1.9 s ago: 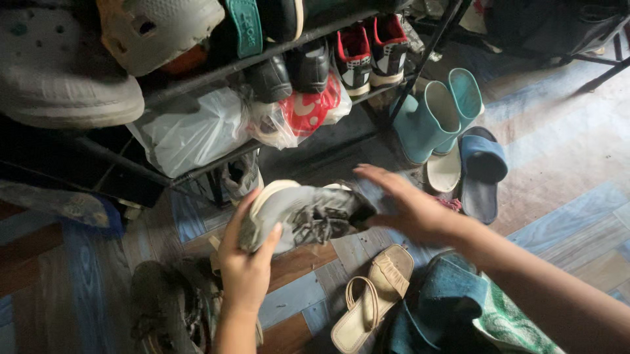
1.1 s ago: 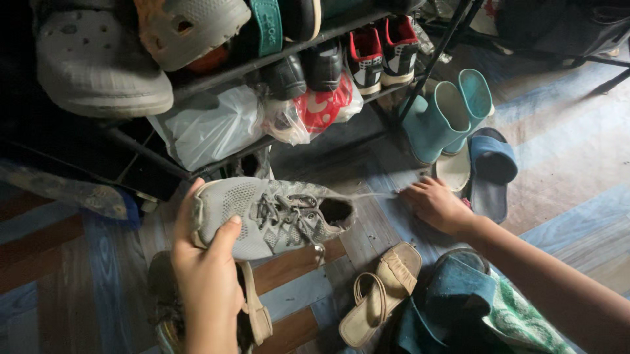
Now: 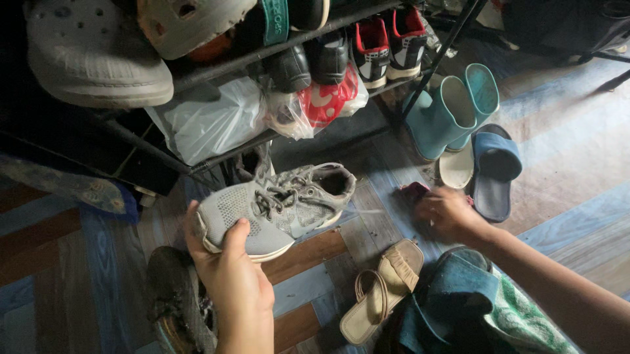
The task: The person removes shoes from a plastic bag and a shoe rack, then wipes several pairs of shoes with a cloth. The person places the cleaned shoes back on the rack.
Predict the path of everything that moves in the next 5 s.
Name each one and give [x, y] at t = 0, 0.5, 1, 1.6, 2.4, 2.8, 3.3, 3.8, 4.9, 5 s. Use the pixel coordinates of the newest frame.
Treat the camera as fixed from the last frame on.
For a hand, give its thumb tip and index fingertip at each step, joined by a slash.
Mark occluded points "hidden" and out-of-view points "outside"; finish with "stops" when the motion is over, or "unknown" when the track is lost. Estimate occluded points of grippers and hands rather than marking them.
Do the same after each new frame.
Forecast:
gray lace-up sneaker: [276, 208] [306, 201] [348, 210] [306, 212] [277, 270] [323, 227] [316, 207] stops
maroon patterned cloth: [421, 195] [392, 178] [378, 250] [420, 216] [391, 216] stops
left hand: [240, 221]/[190, 202] [271, 232]/[245, 231] [307, 248]/[301, 234] [262, 223]/[239, 192] [238, 245]/[232, 202] [291, 223]/[269, 213] [311, 238]/[304, 246] [327, 201]/[333, 204] [329, 238]/[326, 241] [326, 240]/[326, 242]
right hand: [423, 213]/[416, 212] [397, 224]/[395, 212] [387, 215]/[372, 210] [430, 191]/[425, 166] [375, 265]/[351, 241] [362, 253]/[355, 236] [346, 223]/[350, 219] [355, 216]/[355, 219] [347, 241]/[344, 236] [348, 241]/[345, 238]

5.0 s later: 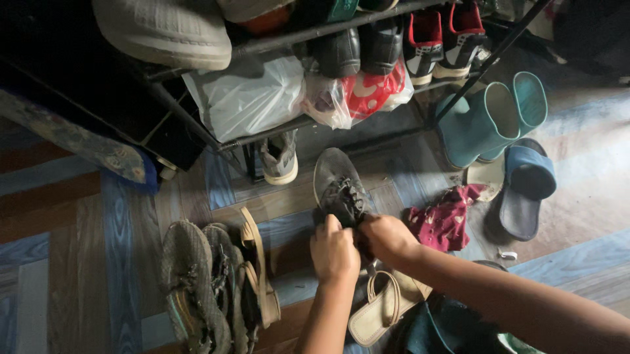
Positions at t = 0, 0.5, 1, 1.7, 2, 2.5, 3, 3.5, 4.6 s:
gray lace-up sneaker: [344, 200] [342, 200] [348, 222] [327, 199] [295, 175] [263, 146] [265, 153] [268, 162] [268, 162]
gray lace-up sneaker: [279, 158] [279, 158] [279, 158] [339, 137] [370, 131] [306, 146] [309, 144] [335, 175] [347, 187]
left hand: [348, 234]/[346, 237] [350, 240]/[347, 242] [356, 246]/[330, 233] [305, 229]/[291, 212] [284, 183]/[273, 176] [277, 151]/[269, 146] [295, 163]/[302, 135] [350, 233]/[338, 213] [359, 254]/[352, 235]
right hand: [368, 239]/[365, 235] [368, 240]/[361, 236] [310, 188]/[305, 173] [343, 140]/[342, 129] [374, 131]/[375, 115] [315, 159]/[317, 145] [322, 164]/[316, 141] [386, 176]/[390, 143] [374, 222]/[364, 210]

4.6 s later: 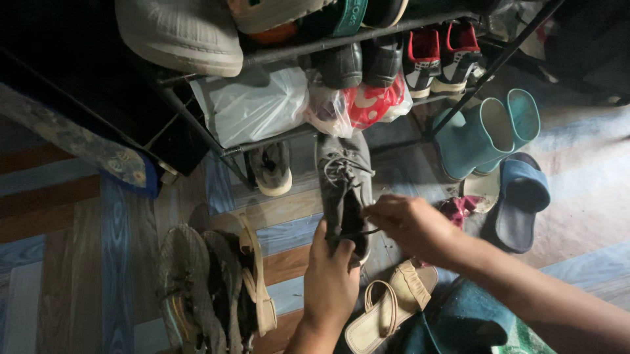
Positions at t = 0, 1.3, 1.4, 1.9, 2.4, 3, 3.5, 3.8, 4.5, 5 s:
gray lace-up sneaker: [345, 192] [354, 192] [355, 192] [358, 188] [378, 187] [354, 181] [309, 153] [305, 160] stops
maroon patterned cloth: [455, 213] [455, 213] [455, 213] [455, 213] [455, 213] [455, 213] [455, 213] [455, 213] [428, 234] [430, 237]
left hand: [357, 258]/[350, 239] [359, 268]/[356, 244] [360, 270]/[354, 242] [361, 265]/[360, 245] [367, 271]/[366, 250] [357, 248]/[350, 226] [310, 163]/[301, 145] [309, 195]/[302, 163] [205, 331]/[189, 330] [176, 323]/[162, 320]
right hand: [371, 226]/[362, 215] [385, 189]/[387, 184] [389, 182]/[387, 183] [371, 238]/[365, 234] [369, 205]/[349, 195] [372, 227]/[357, 218] [414, 205]/[402, 190] [426, 222]/[420, 192] [433, 230]/[426, 207] [430, 224]/[426, 197]

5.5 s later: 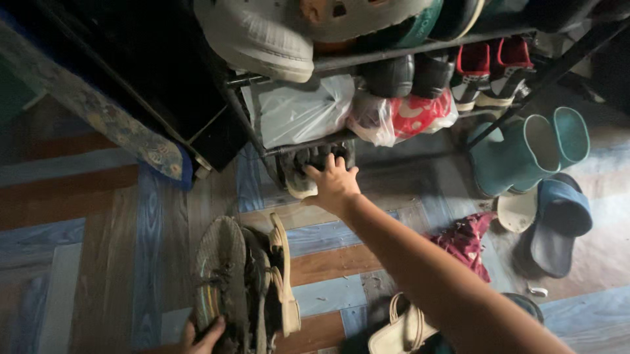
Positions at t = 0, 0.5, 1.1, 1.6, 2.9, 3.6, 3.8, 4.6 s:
gray lace-up sneaker: [298, 174] [326, 164] [353, 157] stops
gray lace-up sneaker: [338, 157] [362, 149] [390, 154] stops
maroon patterned cloth: [465, 244] [465, 244] [465, 244] [451, 248] [398, 232] [392, 267] [411, 291] [473, 216]
olive knit sneaker: [222, 280] [219, 278] [184, 269] [259, 265] [408, 277] [350, 236] [330, 228] [317, 167]
left hand: [223, 301]/[206, 312] [224, 295]/[205, 310] [178, 302]/[167, 309] [258, 301]/[243, 283] [392, 295]/[384, 268] [332, 239]/[338, 238] [308, 229]/[324, 222] [309, 158]/[296, 157]
right hand: [305, 203]/[307, 168] [339, 177]/[340, 153] [396, 208]/[389, 180] [450, 254]/[437, 239] [396, 241]/[392, 235] [383, 299]/[377, 292] [395, 281]/[386, 278] [480, 201]/[477, 198]

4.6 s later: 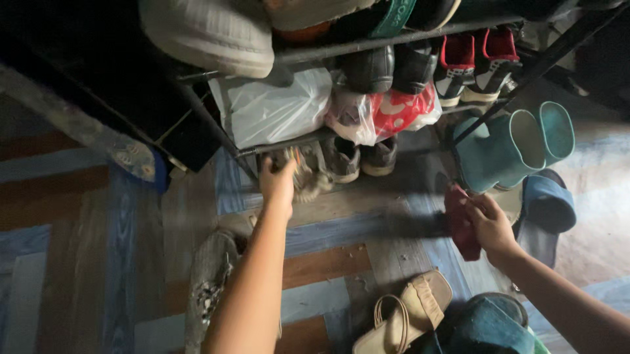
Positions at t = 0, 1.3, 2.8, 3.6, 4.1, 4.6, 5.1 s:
maroon patterned cloth: [461, 222] [413, 225] [380, 225] [438, 260] [426, 218] [423, 227] [418, 221]
olive knit sneaker: [300, 172] [283, 176] [283, 176] [283, 176] [291, 160] [279, 169] [279, 169]
dark olive knit sneaker: [210, 285] [204, 300] [367, 288] [269, 161] [263, 163] hidden hidden
black flip-flops with white lettering: [242, 308] [242, 308] [242, 308] [242, 308] [242, 308] [221, 297] [225, 290]
left hand: [293, 162]/[280, 160] [181, 323]/[188, 321] [343, 273]/[347, 281] [274, 148]/[275, 153] [303, 173]/[286, 147] [223, 274]/[195, 254] [221, 334]/[230, 326]
right hand: [468, 205]/[465, 201] [414, 226]/[411, 211] [371, 247]/[370, 234] [443, 253]/[437, 225] [443, 232]/[443, 214] [434, 240]/[434, 206] [293, 167]/[311, 168]

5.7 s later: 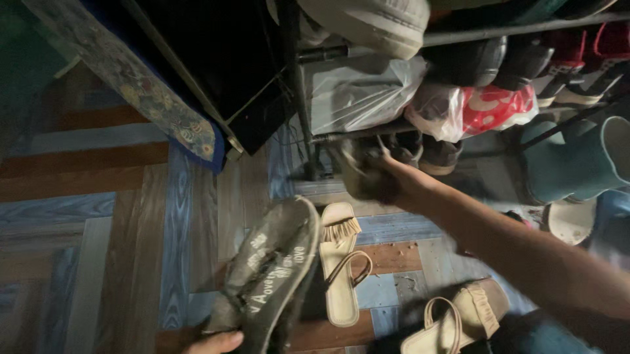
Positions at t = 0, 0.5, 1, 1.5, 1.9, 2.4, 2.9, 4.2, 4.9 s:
maroon patterned cloth: [512, 221] [512, 221] [512, 221] [512, 221] [512, 221] [512, 221] [510, 232] [510, 263] [529, 252]
olive knit sneaker: [362, 169] [449, 268] [445, 240] [375, 166] [336, 159] [341, 156] stops
dark olive knit sneaker: [372, 157] [464, 249] [462, 229] [386, 155] hidden hidden hidden hidden hidden
black flip-flops with white lettering: [271, 275] [354, 209] [344, 159] [335, 166] [320, 170] hidden hidden hidden hidden
beige strappy sandal: [341, 264] [341, 264] [341, 264] [341, 264] [341, 264] [341, 264] [400, 255] [554, 264] outside
left hand: [244, 317]/[250, 308] [350, 235]/[353, 237] [348, 143]/[326, 144] [343, 177]/[324, 169] [329, 175]/[317, 162] [334, 232]/[314, 220] [358, 277]/[337, 252] [414, 253]/[416, 244] [443, 263]/[434, 240]
right hand: [383, 160]/[365, 165] [512, 287]/[484, 278] [507, 272]/[475, 269] [400, 157]/[381, 161] [347, 141]/[342, 147] [404, 187]/[396, 178] [503, 242]/[505, 221] [444, 277]/[435, 257] [454, 262]/[449, 251]

